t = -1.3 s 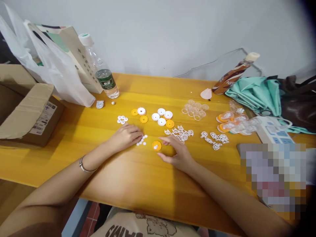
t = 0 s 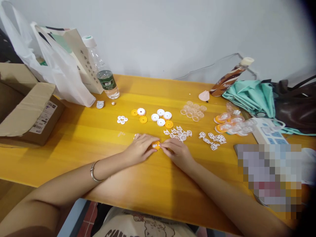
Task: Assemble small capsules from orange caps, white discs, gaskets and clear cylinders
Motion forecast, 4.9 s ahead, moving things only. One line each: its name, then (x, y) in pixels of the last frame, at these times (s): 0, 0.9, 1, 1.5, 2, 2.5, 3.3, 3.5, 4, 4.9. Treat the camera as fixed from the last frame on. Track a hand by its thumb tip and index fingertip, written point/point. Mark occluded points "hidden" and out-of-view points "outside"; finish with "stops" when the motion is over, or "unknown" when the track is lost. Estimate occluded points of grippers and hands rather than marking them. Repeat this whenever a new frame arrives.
white disc: (155, 117) (155, 117) (155, 117) (155, 117) (155, 117) (155, 117) (153, 138) (156, 145) (157, 148) (156, 155)
left hand: (157, 149)/(160, 140) (155, 150)/(161, 140) (156, 153)/(160, 140) (155, 151)/(164, 144) (154, 148)/(160, 144) (154, 122)/(157, 116) (152, 143)/(155, 133) (157, 150)/(160, 143) (159, 153)/(158, 147) (156, 160)/(160, 152)
right hand: (163, 146)/(160, 147) (163, 151)/(159, 151) (162, 151)/(158, 151) (161, 149)/(161, 140) (160, 152)/(159, 140) (160, 152)/(159, 139) (160, 151)/(160, 139) (158, 153)/(158, 140) (158, 155)/(162, 141) (197, 131)/(195, 130)

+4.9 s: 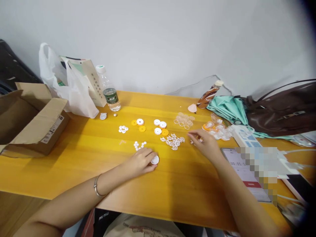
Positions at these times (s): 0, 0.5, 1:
left hand: (155, 164)/(158, 156) (158, 155)/(159, 149) (164, 141)/(164, 142)
right hand: (188, 137)/(187, 136) (191, 141)/(190, 142) (190, 146)/(190, 145)

